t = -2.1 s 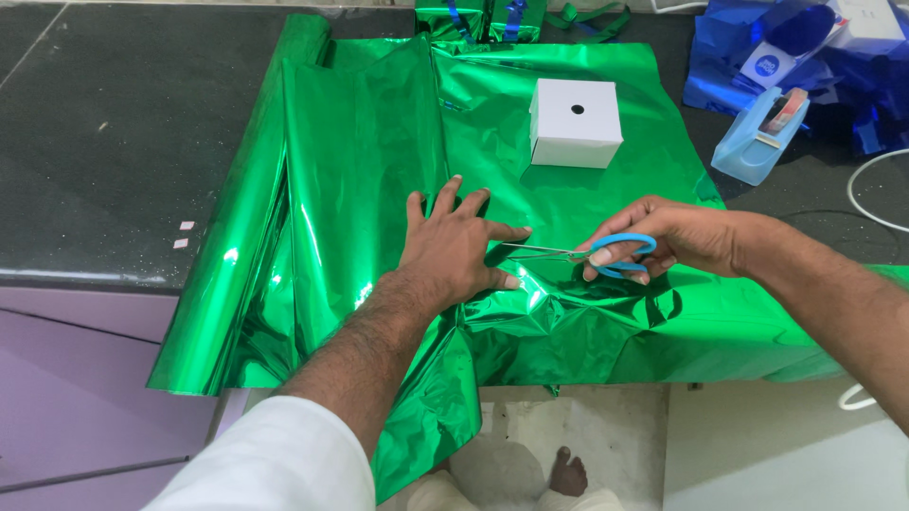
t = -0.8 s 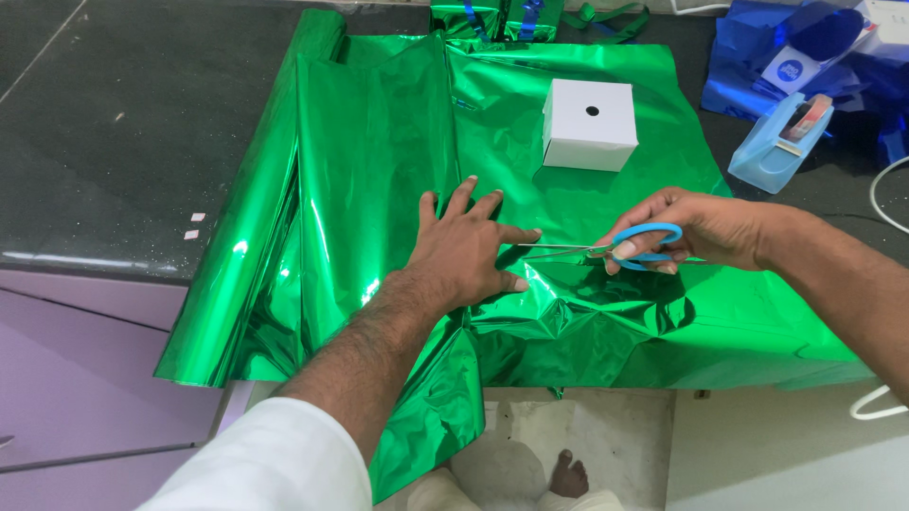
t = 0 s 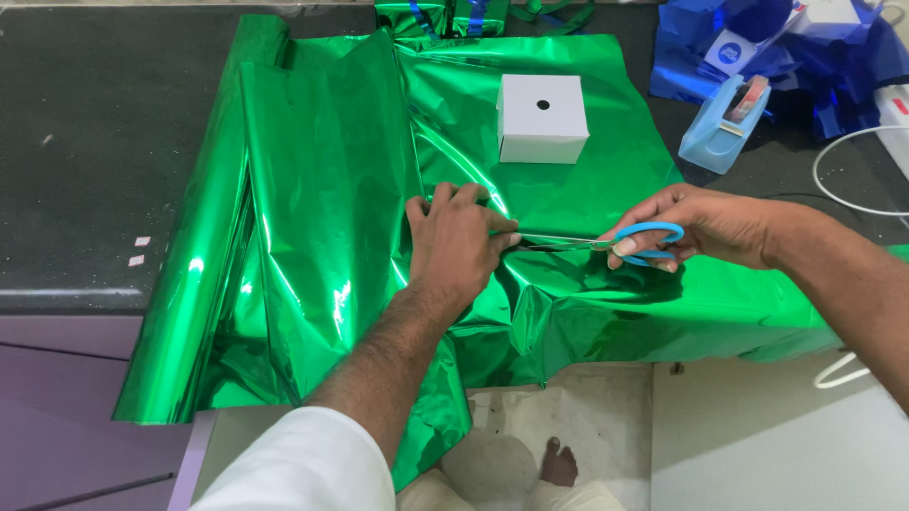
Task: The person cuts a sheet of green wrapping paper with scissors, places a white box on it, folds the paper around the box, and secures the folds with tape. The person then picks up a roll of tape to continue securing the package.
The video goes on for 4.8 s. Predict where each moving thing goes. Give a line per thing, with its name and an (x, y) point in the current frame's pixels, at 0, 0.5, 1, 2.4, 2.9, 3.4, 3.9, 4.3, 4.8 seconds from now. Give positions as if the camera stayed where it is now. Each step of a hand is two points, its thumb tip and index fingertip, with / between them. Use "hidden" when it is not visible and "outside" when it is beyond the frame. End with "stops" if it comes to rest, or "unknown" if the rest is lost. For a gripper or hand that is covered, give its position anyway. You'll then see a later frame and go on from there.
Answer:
blue-handled scissors: (611, 246) (574, 255) (559, 257) (567, 260) (516, 308) (473, 308) (473, 308) (468, 304) (471, 296)
roll of green foil wrapping paper: (301, 227) (301, 232) (296, 230) (299, 240) (295, 248) (285, 249) (284, 250) (283, 260) (284, 257)
left hand: (512, 243)/(513, 229) (496, 298)/(491, 220) (500, 307)/(501, 227) (471, 301)/(467, 222) (466, 304)/(452, 228) (458, 303)/(447, 230) stops
right hand: (619, 246)/(605, 255) (579, 259)/(564, 261) (557, 265)/(549, 270) (568, 270)/(555, 272) (497, 320)/(512, 314) (450, 307)/(467, 307) (451, 312)/(465, 306) (446, 309)/(465, 313) (449, 301)/(467, 299)

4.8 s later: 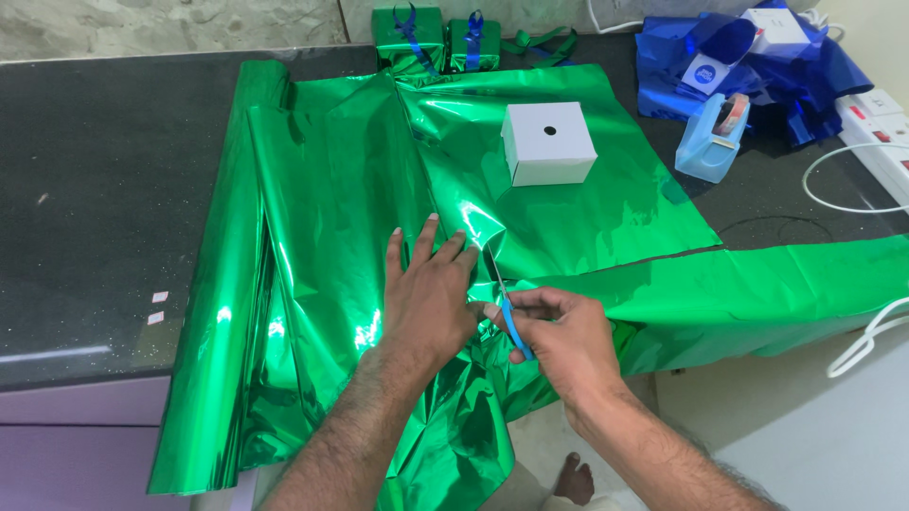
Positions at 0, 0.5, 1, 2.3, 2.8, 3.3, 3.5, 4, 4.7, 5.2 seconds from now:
blue-handled scissors: (506, 302) (500, 290) (500, 284) (494, 266) (496, 262) (489, 248) (487, 246) (484, 234) (480, 224) (480, 223)
right hand: (488, 308)/(499, 306) (489, 296)/(498, 292) (486, 289)/(498, 287) (480, 271)/(492, 266) (482, 268)/(490, 262) (474, 247)/(485, 247) (472, 249)/(483, 247) (469, 236)/(482, 237) (465, 226)/(475, 229) (463, 224)/(477, 227)

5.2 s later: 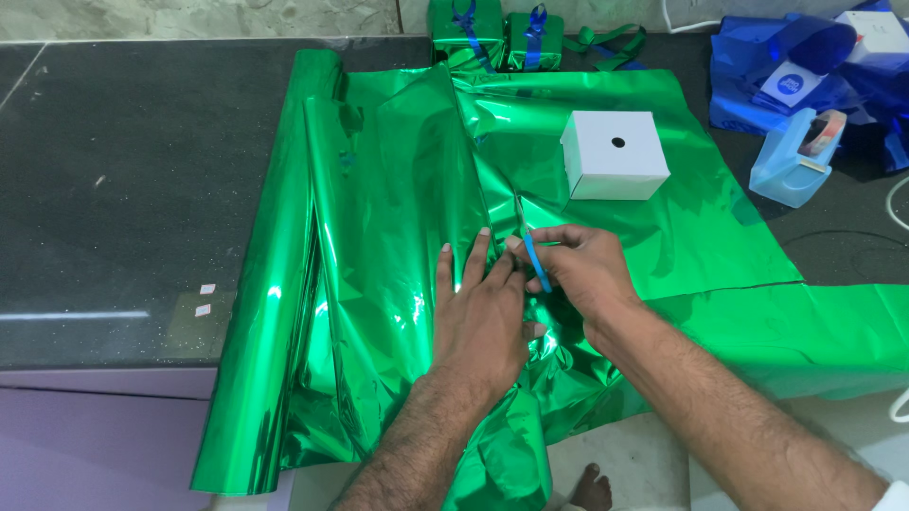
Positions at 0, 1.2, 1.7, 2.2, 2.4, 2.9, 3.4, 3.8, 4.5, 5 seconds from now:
blue-handled scissors: (528, 238) (535, 222) (536, 221) (538, 217) (537, 214) (531, 208) (520, 217) (511, 209) (513, 198) (514, 188)
roll of green foil wrapping paper: (365, 274) (363, 265) (362, 264) (357, 269) (355, 266) (355, 264) (355, 263) stops
left hand: (536, 332)/(524, 268) (525, 285)/(512, 234) (488, 277)/(483, 209) (492, 261)/(477, 225) (498, 270)/(475, 212) (500, 272)/(474, 198) stops
right hand: (511, 240)/(523, 241) (515, 220)/(533, 247) (517, 215)/(530, 242) (520, 208)/(530, 230) (517, 207)/(531, 230) (510, 202)/(522, 224) (501, 213)/(519, 235) (490, 199)/(508, 223) (488, 187)/(505, 213) (485, 176)/(506, 199)

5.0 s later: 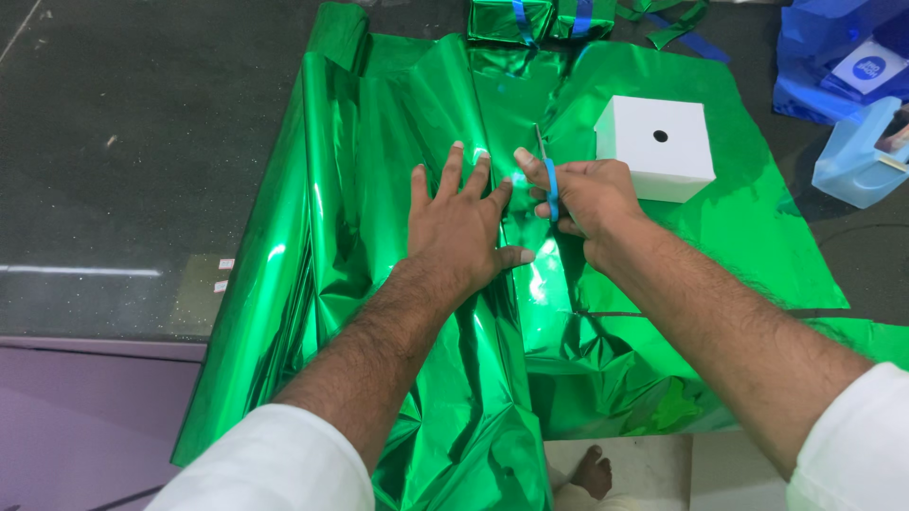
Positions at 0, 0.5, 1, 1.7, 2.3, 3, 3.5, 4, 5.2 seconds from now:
blue-handled scissors: (548, 173) (551, 177) (555, 181) (543, 159) (545, 157) (538, 148) (542, 151) (541, 132) (546, 140)
roll of green foil wrapping paper: (368, 241) (348, 230) (352, 232) (352, 231) (352, 228) (341, 226) (346, 229) (348, 227) (331, 223)
left hand: (529, 265)/(505, 178) (507, 249)/(487, 193) (511, 234)/(501, 158) (514, 232)/(504, 156) (515, 231)/(504, 155) (509, 239)/(497, 174) (503, 223)/(504, 157) (504, 227)/(506, 161) (500, 198)/(498, 114)
right hand: (518, 159)/(537, 185) (526, 161)/(538, 193) (528, 163)/(541, 197) (510, 137)/(531, 172) (511, 144)/(536, 170) (507, 132)/(524, 167) (505, 132)/(528, 166) (509, 104)/(525, 151) (512, 114)/(528, 157)

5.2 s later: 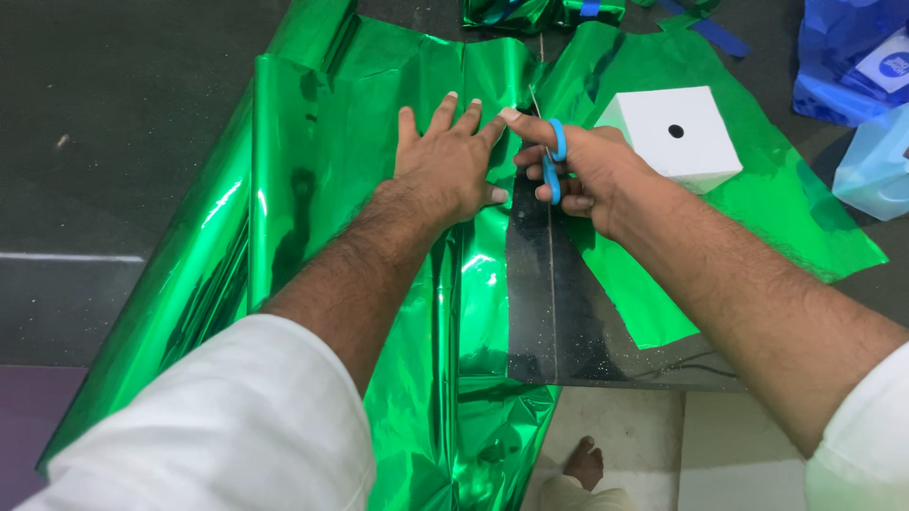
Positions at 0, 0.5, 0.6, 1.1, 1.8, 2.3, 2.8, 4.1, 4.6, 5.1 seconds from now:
blue-handled scissors: (550, 145) (545, 134) (546, 135) (546, 126) (548, 123) (547, 109) (547, 97) (567, 124) (556, 238) (571, 230)
roll of green foil wrapping paper: (318, 227) (315, 229) (316, 229) (314, 228) (313, 228) (318, 226) (321, 224) (286, 215) (248, 214) (239, 242)
left hand: (499, 205)/(500, 114) (501, 202)/(497, 121) (500, 201)/(498, 119) (501, 205)/(497, 121) (497, 207)/(495, 121) (500, 203)/(498, 119) (503, 201)/(501, 118) (467, 192)/(468, 110) (417, 143)/(391, 91) (455, 399)/(480, 295)
right hand: (513, 116)/(530, 162) (506, 101)/(524, 145) (506, 102)/(524, 147) (511, 81)/(526, 144) (506, 82)/(525, 136) (508, 65)/(526, 121) (506, 55)/(525, 110) (527, 108)/(536, 149) (515, 234)/(525, 252) (536, 214)/(537, 246)

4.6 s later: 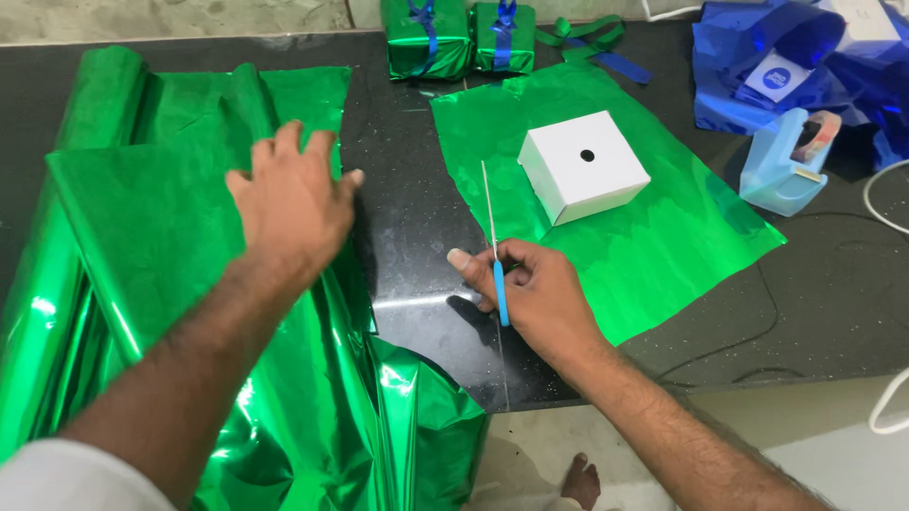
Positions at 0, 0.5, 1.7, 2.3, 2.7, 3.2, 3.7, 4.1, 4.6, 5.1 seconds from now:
blue-handled scissors: (497, 261) (509, 252) (441, 296) (432, 269) (422, 223) (486, 220) (463, 239) (502, 222) (653, 236) (734, 193)
roll of green foil wrapping paper: (185, 270) (178, 299) (135, 256) (127, 267) (117, 259) (144, 255) (182, 237) stops
left hand: (358, 181)/(327, 133) (417, 432)/(432, 323) (211, 157)/(182, 150) (414, 290)/(350, 211) (372, 290)/(356, 224) (137, 244)/(52, 249) outside (522, 216)/(451, 198) (674, 215)/(653, 202) (752, 163)/(713, 140)
right hand: (455, 262)/(471, 277) (471, 242)/(481, 270) (414, 335)/(432, 272) (447, 293)/(441, 267) (375, 237)/(408, 232) (434, 227)/(465, 232) (435, 278)/(466, 220) (469, 252)/(499, 195) (650, 272)/(647, 199) (747, 232)/(717, 154)

